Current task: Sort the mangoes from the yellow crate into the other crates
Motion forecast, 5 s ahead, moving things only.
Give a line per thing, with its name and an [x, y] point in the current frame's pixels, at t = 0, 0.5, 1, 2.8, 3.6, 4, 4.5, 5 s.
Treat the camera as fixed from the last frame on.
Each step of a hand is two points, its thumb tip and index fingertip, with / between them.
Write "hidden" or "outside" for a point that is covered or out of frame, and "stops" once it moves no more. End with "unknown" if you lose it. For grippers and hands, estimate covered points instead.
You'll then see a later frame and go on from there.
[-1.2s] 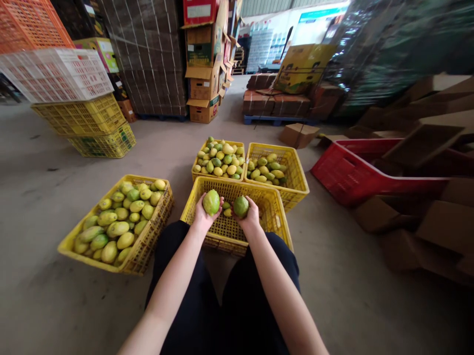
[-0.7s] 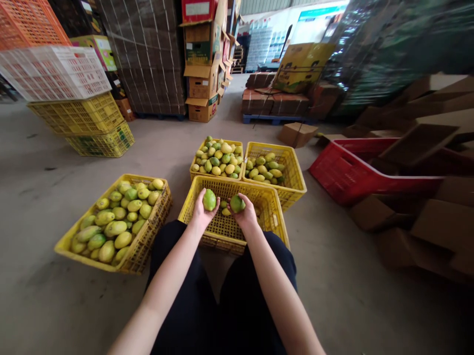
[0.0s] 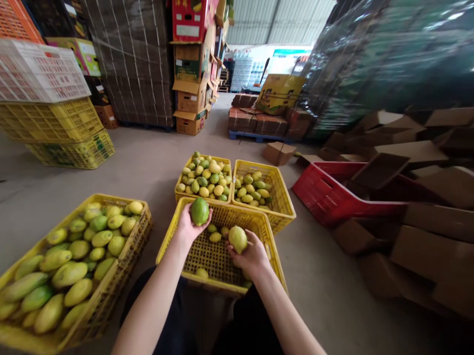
dark green mango: [199, 211] [206, 204] [211, 204] hidden hidden hidden hidden hidden
yellow-green mango: [237, 239] [231, 192] [228, 167] stops
yellow mango: [215, 237] [215, 237] [215, 237] [215, 237] [212, 234] [218, 255] [272, 255] [266, 260]
left hand: [195, 202]/[203, 200] [201, 197]/[208, 195] [205, 196]/[212, 196] [184, 254]/[182, 257] [179, 258]/[182, 255] [177, 259]/[180, 256] [181, 254]/[184, 253] [235, 242]/[236, 239]

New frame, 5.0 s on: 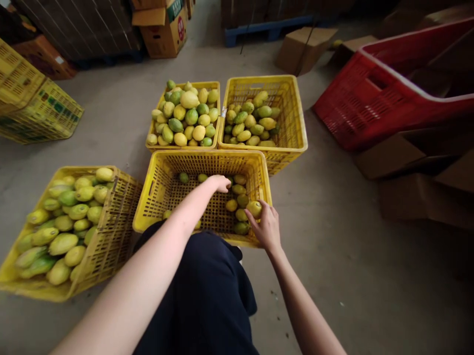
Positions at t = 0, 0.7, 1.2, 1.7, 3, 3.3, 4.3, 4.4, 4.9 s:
yellow mango: [253, 209] [259, 206] [252, 210] [242, 209] [177, 208] [170, 207] [176, 222] [175, 219] [180, 214]
green mango: [230, 181] [231, 181] [214, 182] [176, 179] [150, 181] [160, 175] [157, 187] [156, 186] [146, 188]
left hand: [225, 191]/[227, 187] [229, 189]/[233, 182] [218, 191]/[218, 179] [163, 167]/[196, 182] [139, 168]/[158, 173] [148, 169]/[161, 169] [144, 172]/[166, 172] [145, 172]/[164, 168] [140, 173]/[154, 172]
right hand: [247, 211]/[255, 200] [249, 212]/[258, 202] [245, 210]/[253, 201] [242, 195]/[245, 195] [187, 182]/[182, 188] [179, 187]/[174, 192] [188, 189]/[179, 194] [188, 188]/[179, 193] [194, 185]/[185, 188]

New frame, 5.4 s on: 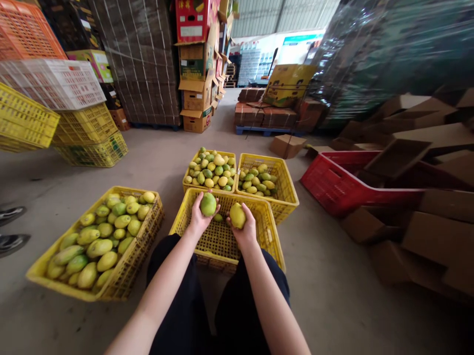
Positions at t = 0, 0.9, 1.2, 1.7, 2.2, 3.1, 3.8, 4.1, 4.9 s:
yellow mango: [237, 215] [243, 209] [241, 206] [238, 206] [244, 205] [240, 204] [242, 218] [238, 212] [212, 211]
green mango: [208, 204] [219, 202] [216, 196] [217, 198] [216, 197] [211, 195] [209, 206] [222, 216] [228, 223]
left hand: [205, 194]/[210, 191] [213, 195]/[219, 193] [209, 194]/[216, 188] [212, 193]/[212, 192] [224, 202]/[213, 189] [201, 189]/[215, 192] [201, 193]/[212, 190] [218, 200]/[226, 200] [201, 204]/[213, 201]
right hand: [241, 204]/[238, 206] [247, 207]/[247, 203] [245, 203]/[243, 202] [241, 203]/[242, 204] [239, 209]/[250, 201] [244, 201]/[240, 203] [249, 202]/[239, 201] [243, 204]/[239, 199] [230, 212]/[232, 205]

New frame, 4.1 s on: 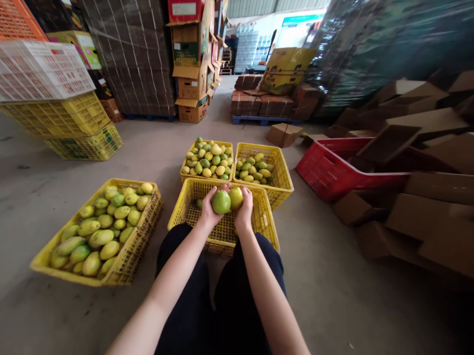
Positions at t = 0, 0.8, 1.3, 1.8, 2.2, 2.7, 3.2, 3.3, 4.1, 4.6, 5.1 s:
yellow mango: [236, 198] [211, 198] [193, 206] [178, 195] [181, 198] [208, 191] [224, 190] [219, 190] [208, 185] [211, 185] [212, 186]
green mango: [221, 202] [226, 208] [247, 211] [263, 217] [276, 222] [254, 191] [259, 197] [259, 200] [247, 196] [236, 193] [238, 190]
left hand: [216, 187]/[224, 187] [200, 191]/[211, 188] [189, 195]/[200, 194] [172, 185]/[181, 186] [177, 187]/[187, 184] [204, 186]/[210, 183] [230, 197]/[222, 183] [220, 186]/[216, 183] [203, 178]/[216, 182] [216, 183]/[210, 179] [221, 197]/[212, 179]
right hand: [241, 190]/[237, 185] [228, 197]/[230, 191] [250, 199]/[253, 198] unknown

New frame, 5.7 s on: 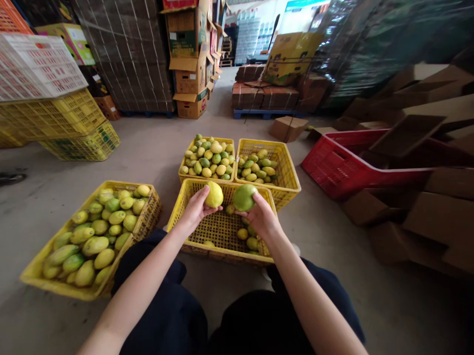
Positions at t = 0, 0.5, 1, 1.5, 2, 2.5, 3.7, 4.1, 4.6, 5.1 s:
yellow mango: [213, 194] [214, 195] [203, 198] [206, 194] [217, 187] [228, 203] [209, 213] [195, 215] [203, 210] [209, 206]
green mango: [244, 198] [246, 200] [251, 200] [241, 197] [238, 200] [250, 201] hidden [246, 215] [234, 216] [231, 214]
left hand: [210, 185]/[215, 190] [204, 184]/[220, 193] [200, 187]/[217, 186] [200, 182]/[214, 184] [208, 185]/[216, 184] [225, 203]/[226, 198] [203, 200]/[215, 204] [192, 201]/[200, 207] [198, 201]/[208, 202] [202, 199]/[216, 206]
right hand: [250, 193]/[246, 190] [253, 186]/[240, 195] [260, 185]/[242, 195] [243, 197]/[241, 191] [233, 204]/[237, 192] [250, 194]/[250, 193] unknown

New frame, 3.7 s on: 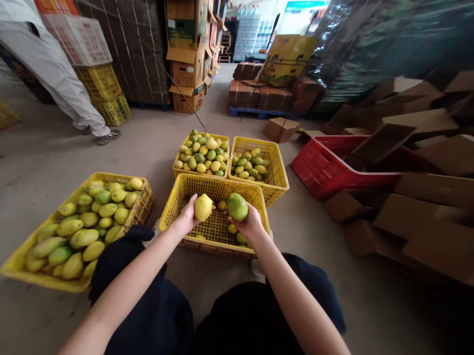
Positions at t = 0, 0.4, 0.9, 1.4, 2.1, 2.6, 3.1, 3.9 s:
yellow mango: [203, 207] [189, 208] [198, 204] [203, 200] [203, 196] [210, 197] [214, 192] [217, 198]
green mango: hidden [238, 209] [227, 210] [224, 208] [229, 202] [229, 199] [232, 198] [238, 201]
left hand: [197, 194]/[210, 198] [187, 195]/[195, 200] [193, 195]/[202, 196] [196, 193]/[210, 200] [211, 198]/[198, 191] [216, 206]/[206, 191] [207, 189]/[207, 188] [213, 186]/[220, 187]

